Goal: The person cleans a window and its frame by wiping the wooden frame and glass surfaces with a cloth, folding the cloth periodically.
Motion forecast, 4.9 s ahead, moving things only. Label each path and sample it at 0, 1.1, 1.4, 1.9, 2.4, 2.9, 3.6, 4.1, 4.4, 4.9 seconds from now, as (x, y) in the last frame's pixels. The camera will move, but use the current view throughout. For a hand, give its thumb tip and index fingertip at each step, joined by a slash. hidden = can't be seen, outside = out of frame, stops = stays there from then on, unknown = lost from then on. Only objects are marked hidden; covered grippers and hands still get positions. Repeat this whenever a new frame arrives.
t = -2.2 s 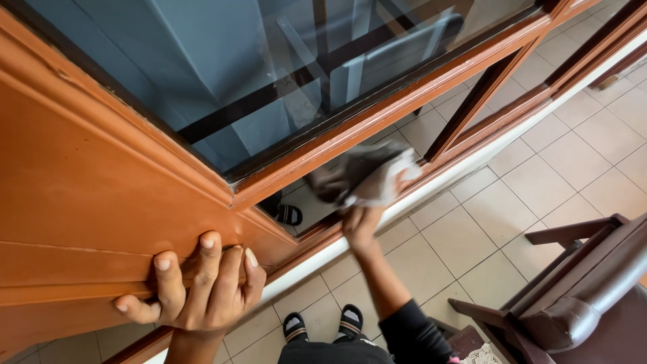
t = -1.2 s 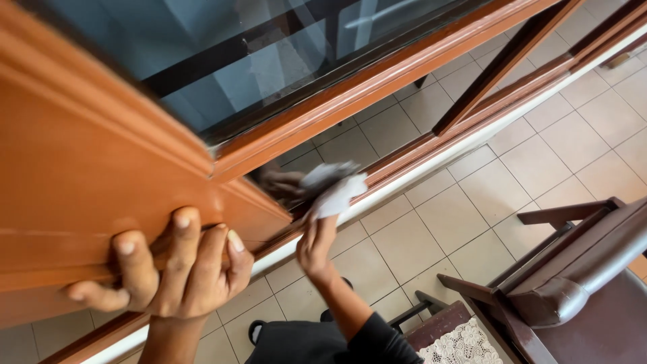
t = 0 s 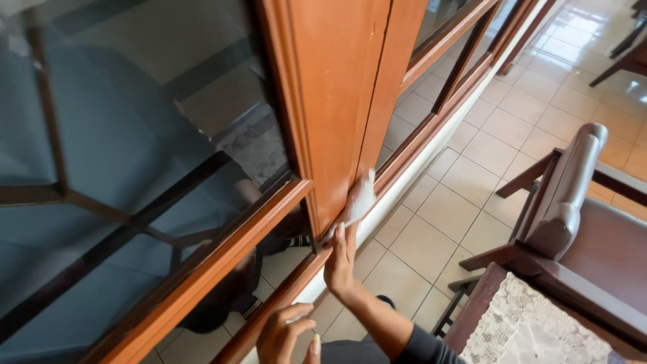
white cleaning cloth: (358, 200) (344, 238) (337, 227) (356, 206) (338, 192) (355, 168) (311, 56) (282, 5) (298, 65) outside
left hand: (315, 333)/(311, 325) (318, 358)/(318, 345) (327, 350)/(327, 342) (333, 323)/(333, 317) (336, 303)/(334, 299) (331, 288)/(330, 286) (315, 254)/(305, 240) (331, 226)/(291, 167) (328, 236)/(269, 170) (332, 220)/(267, 159)
right hand: (340, 227)/(357, 198) (338, 247)/(351, 227) (323, 269)/(336, 222) (337, 250)/(344, 206) (316, 228)/(327, 204) (344, 183)/(342, 173) (305, 131)/(299, 126) (296, 94)/(246, 29) (297, 141)/(265, 64) outside

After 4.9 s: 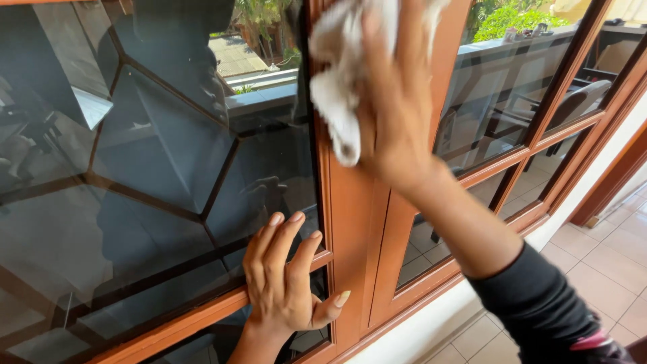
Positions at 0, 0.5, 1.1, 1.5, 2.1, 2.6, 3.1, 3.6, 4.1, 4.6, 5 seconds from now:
white cleaning cloth: (354, 63) (367, 79) (339, 95) outside (334, 43) (345, 80) (313, 163) (334, 246) (353, 319) (344, 306) outside
left hand: (345, 288)/(313, 232) (352, 294)/(310, 230) (356, 290)/(310, 229) (356, 284)/(314, 229) (358, 282)/(318, 230) (349, 279)/(316, 231) (335, 298)/(302, 246) (313, 351)/(293, 295) outside outside outside
right hand: (355, 97)/(359, 44) (335, 126)/(351, 54) (331, 145)/(333, 70) outside unknown

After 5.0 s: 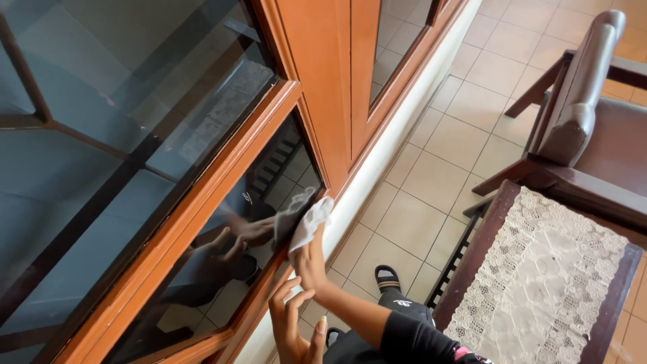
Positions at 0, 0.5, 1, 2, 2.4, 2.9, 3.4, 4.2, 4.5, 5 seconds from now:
white cleaning cloth: (312, 221) (342, 202) (366, 163) (309, 239) (362, 170) (349, 206) (322, 254) (349, 201) (331, 224) (379, 153)
left hand: (321, 317)/(311, 294) (320, 315)/(314, 292) (327, 316)/(321, 300) (325, 304)/(316, 289) (319, 304)/(312, 291) (315, 302)/(312, 294) (323, 307)/(320, 298) (324, 312)/(322, 304) stops
right hand: (308, 230)/(321, 202) (336, 215)/(340, 200) (358, 166)/(372, 149) (312, 237)/(319, 225) (358, 177)/(364, 169) (347, 213)/(350, 201) (329, 248)/(333, 233) (346, 209)/(351, 200) (333, 226)/(336, 218) (381, 156)/(384, 152)

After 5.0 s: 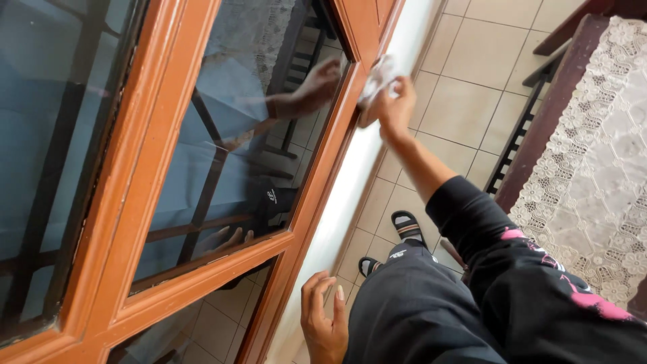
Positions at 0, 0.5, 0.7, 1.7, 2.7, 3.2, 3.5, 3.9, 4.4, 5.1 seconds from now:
white cleaning cloth: (378, 83) (332, 190) (378, 100) (336, 221) (386, 98) (347, 195) (332, 227) (387, 143) (361, 162) (372, 129)
left hand: (337, 289)/(334, 280) (330, 288)/(324, 279) (326, 292)/(319, 283) (339, 294)/(322, 281) (340, 296)/(325, 286) (336, 299)/(323, 287) (335, 300)/(322, 288) (335, 301)/(322, 287) (338, 307)/(326, 288) (332, 317)/(328, 302)
right hand: (381, 87)/(385, 80) (346, 190)/(340, 167) (372, 125)/(371, 111) (344, 233)/(340, 227) (387, 112)/(382, 100) (348, 212)/(340, 199) (341, 247)/(330, 236) (378, 165)/(381, 148) (362, 176)/(366, 165) (360, 158)/(371, 127)

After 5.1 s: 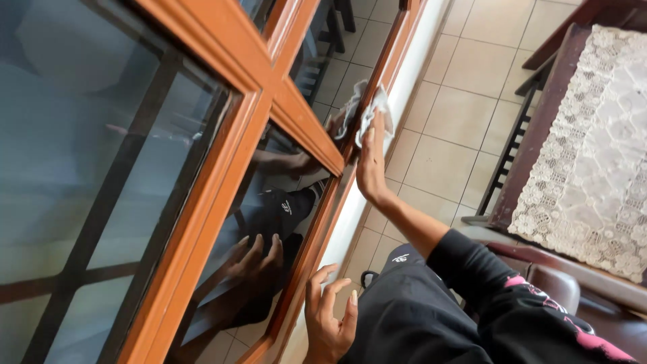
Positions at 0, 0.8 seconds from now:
white cleaning cloth: (376, 114) (362, 136)
right hand: (367, 142)/(375, 114) (352, 159)/(357, 140)

